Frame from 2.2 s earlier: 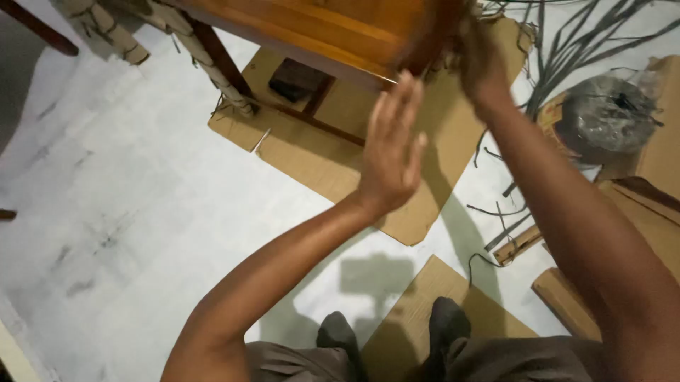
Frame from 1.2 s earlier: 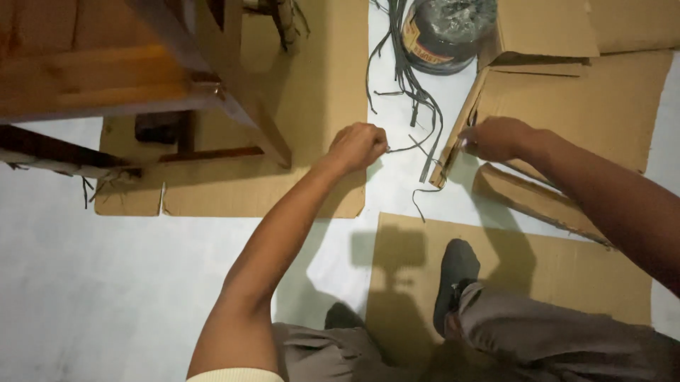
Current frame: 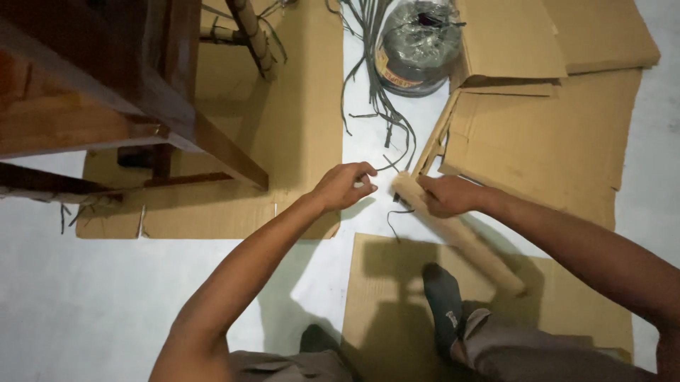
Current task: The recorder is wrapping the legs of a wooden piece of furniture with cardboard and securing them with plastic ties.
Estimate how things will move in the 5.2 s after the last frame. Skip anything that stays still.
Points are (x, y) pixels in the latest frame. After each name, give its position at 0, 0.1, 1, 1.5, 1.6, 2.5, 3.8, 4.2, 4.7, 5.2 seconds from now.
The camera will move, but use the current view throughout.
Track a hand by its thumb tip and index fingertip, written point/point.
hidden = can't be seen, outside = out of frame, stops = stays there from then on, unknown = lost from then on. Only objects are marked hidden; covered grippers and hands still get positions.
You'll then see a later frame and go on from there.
folded cardboard strip: (459, 236) (425, 229) (206, 158) (184, 137) (183, 136) (193, 133) (193, 163) stops
left hand: (375, 188)/(373, 175) (363, 190)/(357, 165) (199, 151)/(147, 148) (206, 136)/(177, 133) (209, 137)/(180, 139) (207, 123)/(188, 106) (319, 183)/(313, 182) (323, 178)/(319, 177) (319, 183)/(316, 179) (307, 132)/(298, 114)
right hand: (429, 204)/(426, 190) (397, 189)/(403, 185) (223, 110)/(211, 102) (214, 157)/(198, 105) (199, 160)/(190, 102) (194, 137)/(195, 126) (346, 179)/(343, 157) (390, 152)/(385, 146) (394, 175)/(383, 159) (347, 131)/(345, 112)

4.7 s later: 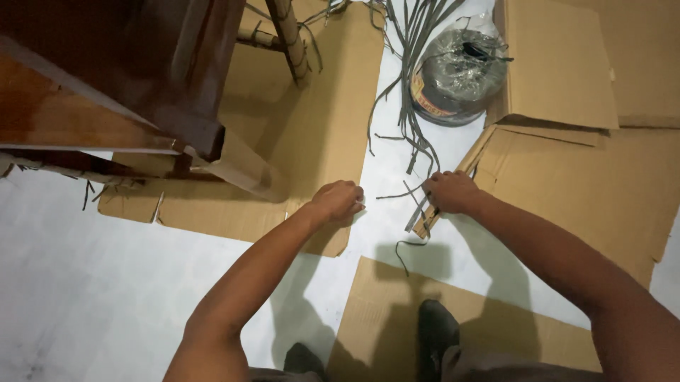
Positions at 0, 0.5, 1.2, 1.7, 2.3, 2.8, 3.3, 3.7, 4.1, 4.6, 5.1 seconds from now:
small bunch of black plastic ties: (335, 8) (335, 8) (335, 8) (335, 8) (310, 7) (319, 18) (355, 97) (349, 56) (362, 57) (350, 95) (302, 87)
left hand: (361, 208)/(358, 203) (354, 153)/(347, 134) (350, 130)/(325, 118) (358, 136)/(331, 119) (359, 153)/(334, 135) (358, 156)/(334, 133) (358, 153)/(333, 133) (355, 151)/(329, 133) (355, 147)/(328, 132) (359, 154)/(332, 137) (355, 162)/(337, 145)
right hand: (436, 208)/(427, 190) (396, 158)/(397, 140) (344, 92)/(353, 72) (303, 55)/(305, 27) (312, 68)/(312, 52) (327, 64)/(328, 63) (369, 125)/(372, 122) (364, 80)/(372, 59) (379, 74)/(388, 64) (365, 112)/(363, 96) (306, 116)/(303, 103)

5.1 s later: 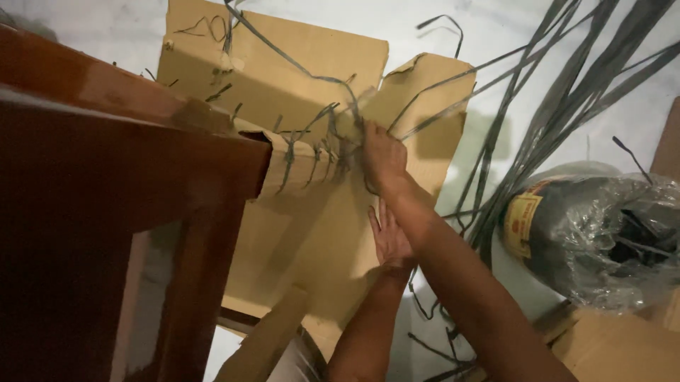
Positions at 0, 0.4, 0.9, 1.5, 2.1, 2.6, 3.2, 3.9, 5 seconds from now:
folded cardboard strip: (266, 337) (266, 337) (266, 337) (266, 337) (266, 337) (266, 337) (266, 337) (266, 337) (276, 303)
small bunch of black plastic ties: (374, 136) (424, 173) (436, 209) (448, 297) (456, 321) (444, 315) outside stops
long black plastic tie: (313, 76) (375, 114) (403, 161) (444, 316) (432, 353) stops
short black plastic tie: hidden hidden hidden outside outside outside outside outside (208, 369)
left hand: (429, 228)/(408, 196) (430, 225)/(408, 189) (414, 215)/(385, 159) (352, 339)/(353, 322) (349, 358)/(356, 335) (360, 380)/(364, 354) (388, 368)/(395, 337) (351, 332)/(361, 322) (305, 286)/(260, 254)
right hand: (371, 149)/(370, 129) (423, 174)/(431, 156) (438, 189)/(443, 187) (454, 276)/(455, 269) (487, 285)/(482, 273) (464, 274)/(454, 252) (448, 364)/(437, 352) (458, 304)/(445, 278) (328, 284)/(317, 268)

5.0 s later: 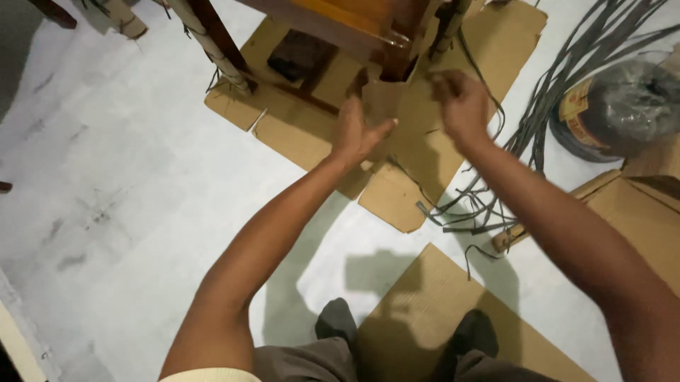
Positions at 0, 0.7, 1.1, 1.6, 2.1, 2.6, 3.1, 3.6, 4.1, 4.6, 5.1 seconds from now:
folded cardboard strip: (380, 115) (389, 92) (384, 111) (387, 111) (389, 103) (385, 93) stops
short black plastic tie: (361, 93) (367, 91) (346, 95) (359, 90) (376, 85) (396, 89) (385, 104) (384, 103) (386, 101) (388, 91) (378, 88)
left hand: (393, 123)/(366, 98) (405, 120)/(405, 91) (368, 101)/(362, 76) (372, 87)/(369, 84) (382, 92)/(378, 87) (384, 92)/(381, 92) (391, 102)/(389, 106) (390, 114)/(386, 111) (382, 121)/(375, 101) (383, 103)/(381, 101) (381, 105)/(356, 77)
right hand: (438, 80)/(431, 75) (373, 93)/(389, 52) (380, 95)/(395, 41) (376, 90)/(395, 46) (385, 96)/(409, 59) (412, 113)/(404, 100) (388, 136)/(387, 125) (385, 93)/(386, 99) (392, 96)/(392, 99) (398, 108)/(396, 95) (383, 95)/(383, 87)

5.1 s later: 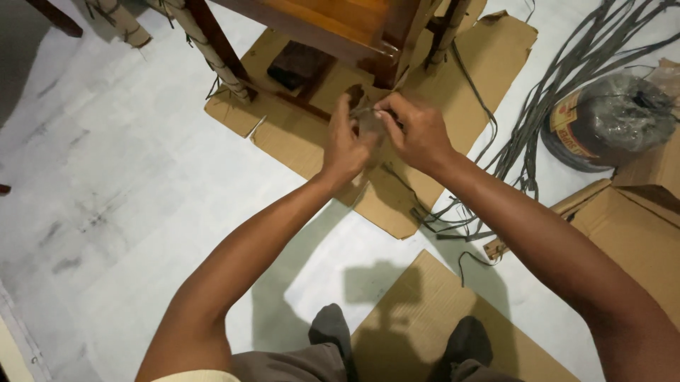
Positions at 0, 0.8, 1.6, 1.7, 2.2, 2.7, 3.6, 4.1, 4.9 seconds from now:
short black plastic tie: (374, 110) (388, 116) (388, 117) (390, 116) (392, 107) (393, 117) (390, 118) (388, 108) (391, 113)
left hand: (378, 123)/(354, 95) (390, 123)/(368, 125) (391, 120)/(373, 124) (396, 119)/(387, 107) (397, 119)/(394, 106) (390, 121)/(373, 103) (382, 132)/(382, 128) (366, 124)/(359, 126) (383, 137)/(386, 122)
right hand: (380, 114)/(379, 107) (397, 123)/(401, 117) (397, 123)/(401, 117) (398, 121)/(400, 113) (401, 117)/(405, 109) (400, 121)/(401, 118) (406, 125)/(405, 116) (415, 103)/(412, 98) (403, 122)/(395, 111)

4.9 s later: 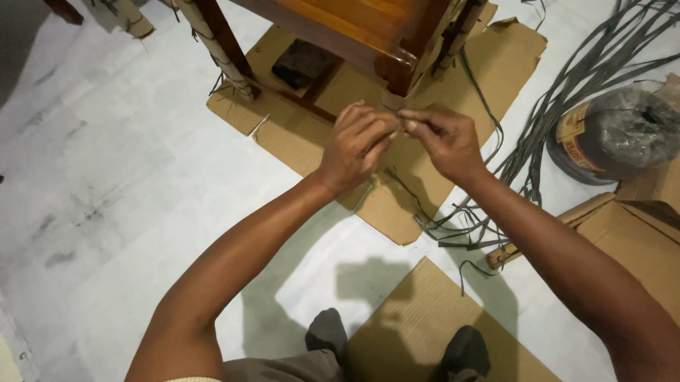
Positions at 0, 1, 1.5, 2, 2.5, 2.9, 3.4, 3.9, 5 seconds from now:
short black plastic tie: (399, 117) (410, 123) (409, 124) (412, 114) (407, 101) (406, 105) (392, 109) (392, 115) (393, 116)
left hand: (391, 140)/(394, 126) (386, 129)/(404, 106) (384, 124)/(398, 111) (395, 121)/(396, 110) (395, 120)/(395, 109) (393, 119)/(393, 108) (381, 112)/(381, 103) (387, 117)/(386, 114) (383, 103)/(376, 103)
right hand: (411, 125)/(404, 114) (404, 121)/(405, 118) (412, 124)/(408, 119) (410, 117)/(425, 114) (407, 118)/(405, 111) (404, 120)/(405, 112) (405, 121)/(399, 117) (400, 123)/(395, 117) (400, 141)/(402, 140)

